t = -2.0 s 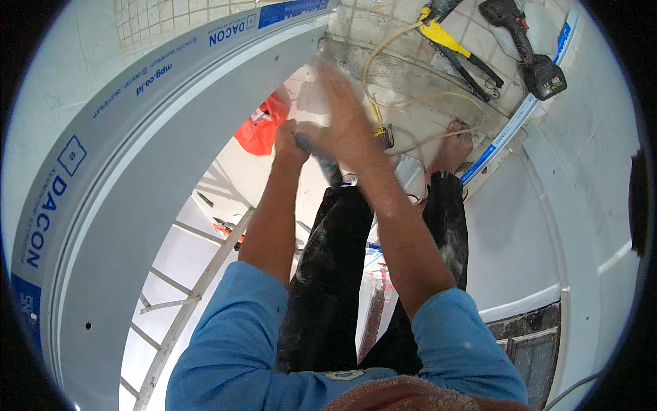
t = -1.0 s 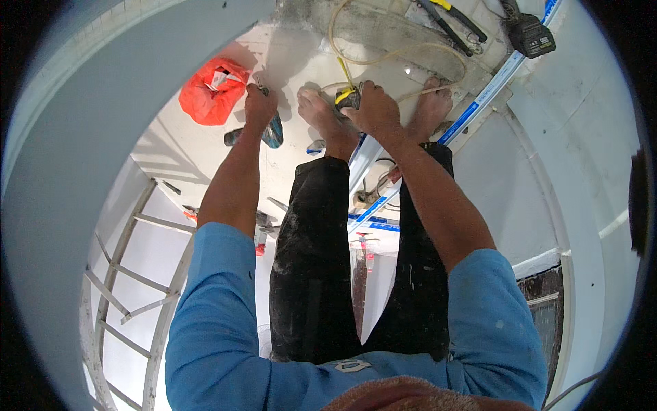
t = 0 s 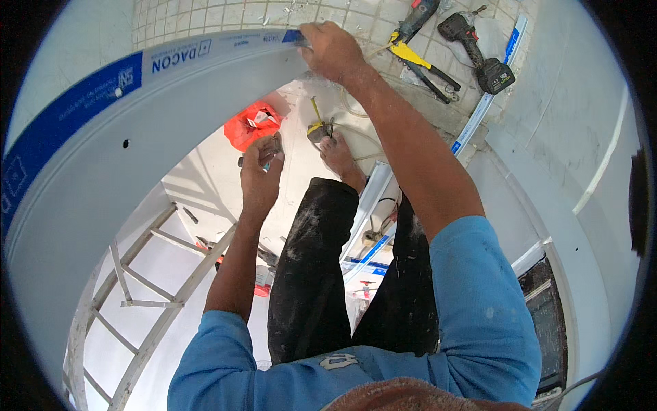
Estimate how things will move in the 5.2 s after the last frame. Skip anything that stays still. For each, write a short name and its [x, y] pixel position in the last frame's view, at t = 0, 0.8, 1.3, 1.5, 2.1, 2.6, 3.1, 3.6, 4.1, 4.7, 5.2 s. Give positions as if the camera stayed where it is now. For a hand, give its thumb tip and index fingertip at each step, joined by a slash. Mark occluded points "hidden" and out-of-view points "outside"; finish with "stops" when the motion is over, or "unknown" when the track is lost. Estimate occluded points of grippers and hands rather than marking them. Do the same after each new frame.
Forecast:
small clear bag of rivets: hidden hidden [450, 9] [450, 9] [454, 5] [454, 4] [454, 3] outside outside [450, 0] [443, 3]
left hand: [279, 157]/[271, 141] [221, 80]/[111, 164] [212, 74]/[105, 151] [212, 81]/[106, 165] [198, 94]/[126, 175] [192, 100]/[131, 174] [203, 87]/[116, 171] [205, 90]/[119, 170] [220, 112]/[128, 148] [291, 150]/[256, 152] [349, 151]/[339, 125]
right hand: [303, 54]/[304, 33] [304, 55]/[291, 34] [420, 61]/[426, 54] [417, 62]/[419, 54] [430, 11]/[430, 9] [435, 1]/[437, 1] [460, 2]/outside [449, 1]/outside outside outside outside

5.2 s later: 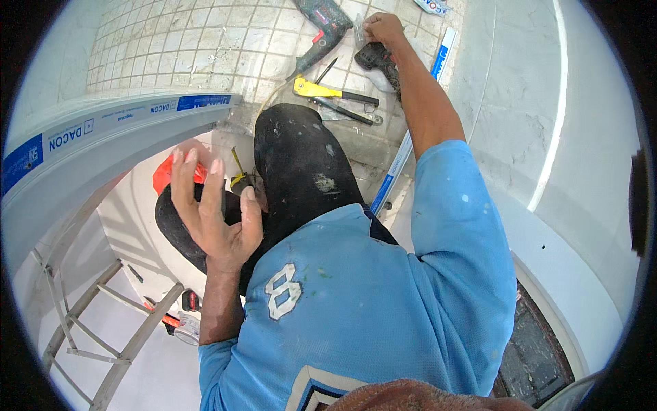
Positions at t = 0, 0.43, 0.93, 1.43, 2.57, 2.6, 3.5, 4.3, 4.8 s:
small clear bag of rivets: [360, 31] [370, 31] [366, 29] [380, 14] [386, 14] stops
left hand: [240, 189]/[216, 158] [256, 185]/[239, 149] [251, 178]/[236, 141] [249, 167]/[234, 129] [257, 170]/[242, 133] [258, 170]/[243, 134] [248, 170]/[236, 140] stops
right hand: [361, 25]/[363, 26] [372, 20]/[369, 17] [372, 24]/[374, 22] [380, 16]/[386, 19] [395, 3]/outside [395, 6]/[395, 2] [402, 23]/[404, 23] [401, 23]/[405, 25] [404, 17]/[408, 19]

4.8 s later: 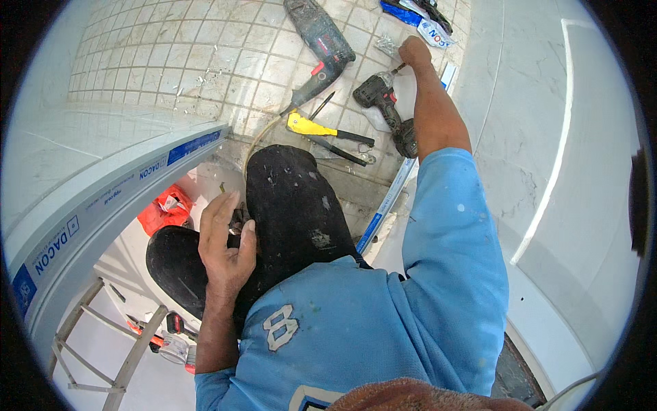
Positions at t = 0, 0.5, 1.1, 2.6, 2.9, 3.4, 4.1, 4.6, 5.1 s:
yellow and black hand riveter: [310, 127] [310, 127] [308, 124] [317, 165] [311, 151] [307, 160] [286, 199] [283, 195] [281, 192]
small silver rivet: hidden hidden hidden [187, 141] [192, 154] [202, 173] [217, 199] [218, 209] [219, 201]
left hand: [244, 225]/[233, 195] [254, 218]/[247, 191] [268, 204]/[273, 195] [226, 167]/[229, 145] [277, 215]/[287, 207] [276, 241]/[272, 228] [203, 207]/[208, 190] [198, 216]/[201, 200] [200, 210]/[204, 197]
right hand: [399, 46]/[402, 47] [412, 43]/[413, 42] [325, 149]/[335, 136] [334, 211]/[330, 206] [326, 208]/[319, 203] [327, 200]/[313, 202] [324, 215]/[319, 222] [318, 215]/[316, 219] [315, 210]/[313, 219]

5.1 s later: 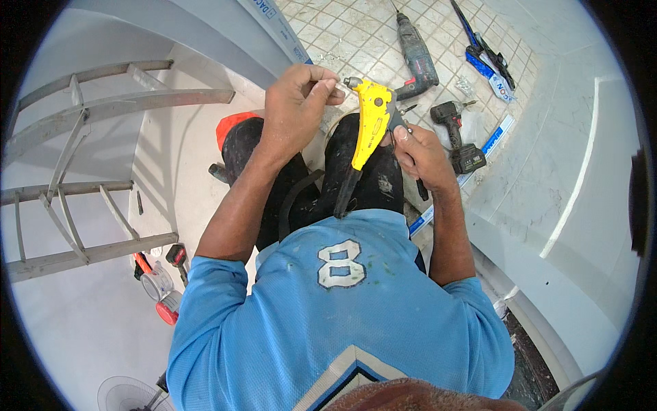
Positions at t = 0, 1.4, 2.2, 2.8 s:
yellow and black hand riveter: [373, 119] [341, 118] [322, 110] [319, 111]
left hand: [327, 82]/[332, 80] [320, 101]/[325, 93] [290, 78]/[300, 62] [295, 81]/[300, 68]
right hand: [397, 128]/[387, 148] [352, 131]/[345, 144] [326, 119]/[321, 133] [322, 118]/[319, 128]

